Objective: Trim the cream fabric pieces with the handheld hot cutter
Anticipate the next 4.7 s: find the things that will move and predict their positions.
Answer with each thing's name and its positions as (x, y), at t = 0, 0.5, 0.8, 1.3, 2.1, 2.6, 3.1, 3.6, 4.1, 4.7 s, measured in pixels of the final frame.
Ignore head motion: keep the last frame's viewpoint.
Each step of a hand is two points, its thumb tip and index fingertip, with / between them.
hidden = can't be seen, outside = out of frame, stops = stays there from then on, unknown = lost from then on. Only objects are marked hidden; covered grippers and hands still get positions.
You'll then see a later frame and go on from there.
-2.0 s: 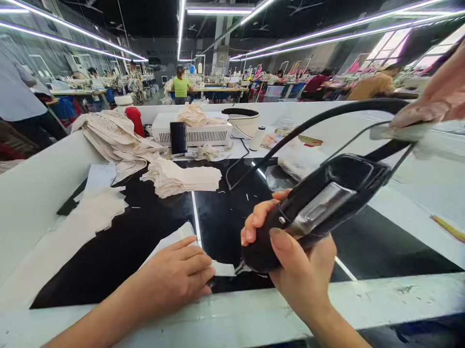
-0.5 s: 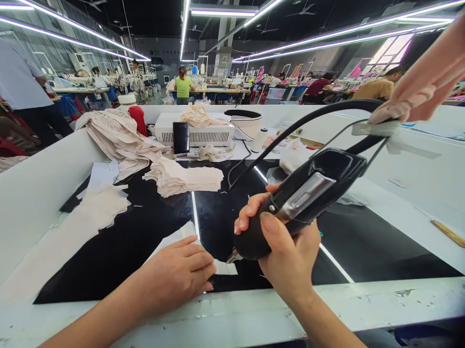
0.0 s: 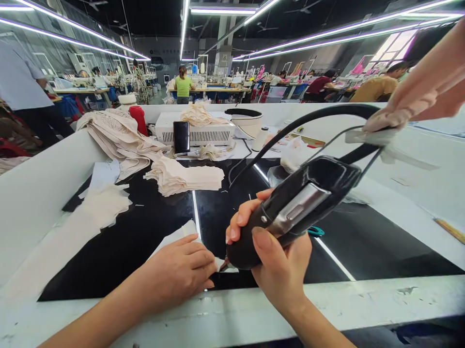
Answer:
black handheld hot cutter: (293, 211) (293, 211) (299, 209) (301, 210) (287, 197) (287, 194) (288, 198) (291, 202) (281, 200) (266, 190)
cream fabric piece: (185, 247) (186, 247) (185, 247) (184, 246) (192, 248) (203, 264) (202, 268) (192, 273) (186, 282) (187, 281)
left hand: (217, 281)/(219, 269) (216, 280)/(219, 269) (212, 279)/(214, 268) (210, 277)/(213, 266) (200, 252)/(202, 255) (201, 257)/(198, 263) (204, 253)/(201, 259) (214, 256)/(221, 228) (206, 260)/(217, 227) (205, 265)/(212, 234)
right hand: (252, 221)/(259, 199) (251, 220)/(260, 200) (255, 218)/(263, 197) (258, 218)/(268, 197) (258, 194)/(265, 184) (258, 192)/(266, 181) (256, 196)/(265, 183) (257, 200)/(264, 189) (249, 200)/(263, 190) (238, 191)/(247, 187)

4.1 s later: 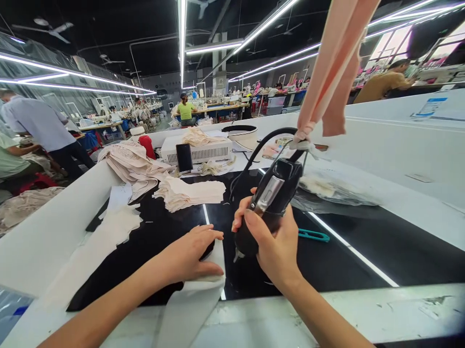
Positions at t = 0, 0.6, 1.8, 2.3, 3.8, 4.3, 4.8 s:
black handheld hot cutter: (267, 205) (256, 198) (253, 195) (249, 196) (254, 193) (246, 195) (247, 199)
left hand: (217, 274)/(224, 239) (216, 280)/(221, 247) (216, 282)/(215, 257) (219, 288)/(219, 251) (214, 285)/(210, 264) stops
right hand: (241, 207)/(253, 198) (232, 200)/(241, 197) (229, 197)/(241, 195) (224, 199)/(234, 194) (232, 193)/(242, 192) (222, 198)/(233, 197) (222, 204)/(231, 201)

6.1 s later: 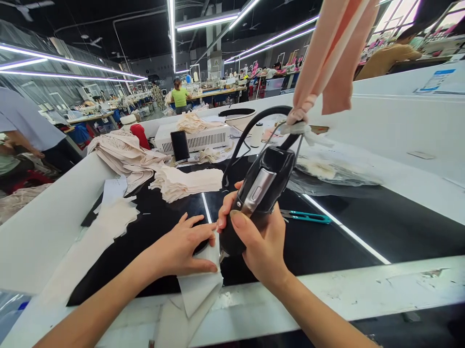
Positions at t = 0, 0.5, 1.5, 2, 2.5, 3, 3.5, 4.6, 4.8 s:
black handheld hot cutter: (258, 198) (258, 199) (258, 199) (262, 199) (267, 199) (284, 202) (287, 209) (239, 179) (247, 180)
cream fabric piece: (198, 290) (196, 290) (195, 294) (202, 285) (195, 285) (199, 292) (203, 297) (205, 294) (207, 296)
left hand: (212, 269)/(219, 243) (212, 269)/(215, 256) (213, 270)/(216, 262) (201, 278)/(210, 279) (188, 259)/(205, 257) (199, 248)/(207, 249) (195, 258)/(208, 252) (202, 260)/(211, 260) (202, 263)/(212, 260)
right hand: (227, 207)/(237, 193) (226, 208)/(238, 198) (226, 208)/(234, 199) (226, 210)/(238, 198) (233, 209)/(241, 195) (246, 217)/(253, 196) (250, 223)/(257, 199) (210, 192)/(222, 180) (217, 194)/(229, 179)

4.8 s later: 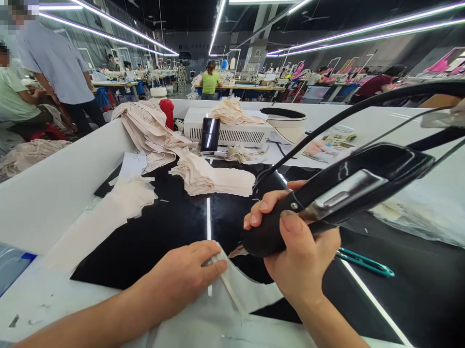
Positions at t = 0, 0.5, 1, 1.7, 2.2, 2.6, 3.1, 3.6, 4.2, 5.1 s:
black handheld hot cutter: (336, 199) (364, 208) (361, 220) (365, 219) (387, 216) (377, 217) (377, 221) (382, 224) (391, 236) (364, 230)
cream fabric piece: (214, 302) (217, 303) (220, 308) (214, 300) (205, 282) (204, 276) (211, 273) (217, 279) (220, 290) (222, 291)
left hand: (214, 266)/(224, 265) (217, 264)/(228, 264) (224, 278)/(233, 280) (219, 274)/(229, 275) (213, 264)/(222, 264) (208, 263)/(219, 260) (213, 276)/(226, 268) (221, 283)/(235, 274) (223, 299)/(240, 286) (229, 303)/(244, 288)
right hand: (280, 205)/(291, 188) (296, 208)/(306, 190) (298, 219)/(302, 202) (300, 219)/(308, 199) (311, 217)/(319, 198) (303, 220)/(316, 201) (305, 220)/(312, 201) (306, 224)/(310, 210) (305, 227)/(312, 215) (283, 219)/(299, 211)

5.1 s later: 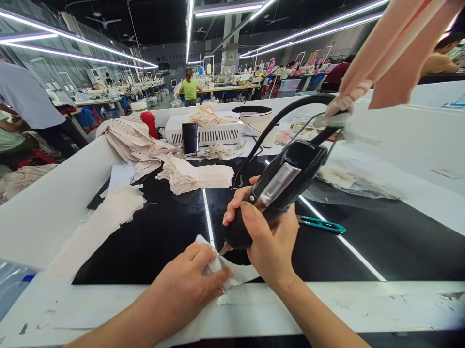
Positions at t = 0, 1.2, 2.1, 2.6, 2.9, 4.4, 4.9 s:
black handheld hot cutter: (275, 193) (365, 117) stops
cream fabric piece: (211, 273) (214, 202) (199, 175) stops
cream fabric piece: (99, 225) (99, 225) (99, 225) (99, 225) (95, 222) (151, 263) (181, 253)
left hand: (221, 284)/(231, 268) (206, 169)/(213, 166) (182, 170)/(180, 166) (161, 176)/(159, 172) (118, 206)/(114, 209) (179, 241)/(175, 259) (203, 271)/(203, 289)
right hand: (237, 198)/(250, 191) (219, 214)/(212, 215) (210, 165)/(211, 164) (207, 173)/(202, 171) (190, 198)/(185, 203) unknown

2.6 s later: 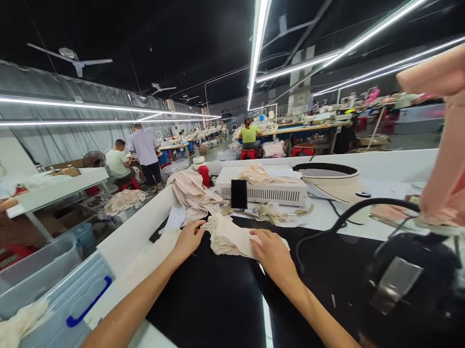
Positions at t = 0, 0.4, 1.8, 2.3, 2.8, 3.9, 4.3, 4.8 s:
black handheld hot cutter: (407, 290) (407, 290) (407, 290) (407, 290) (407, 290) (407, 290) (345, 288) (290, 299)
cream fabric piece: (142, 271) (149, 261) (171, 329) (196, 335) (196, 344) (205, 312) stops
left hand: (205, 227)/(204, 222) (165, 245)/(162, 246) (208, 318)/(200, 339) outside (195, 308)/(199, 315) (231, 345)/(241, 337) outside outside
right hand: (253, 239)/(247, 234) (228, 266)/(223, 269) unknown

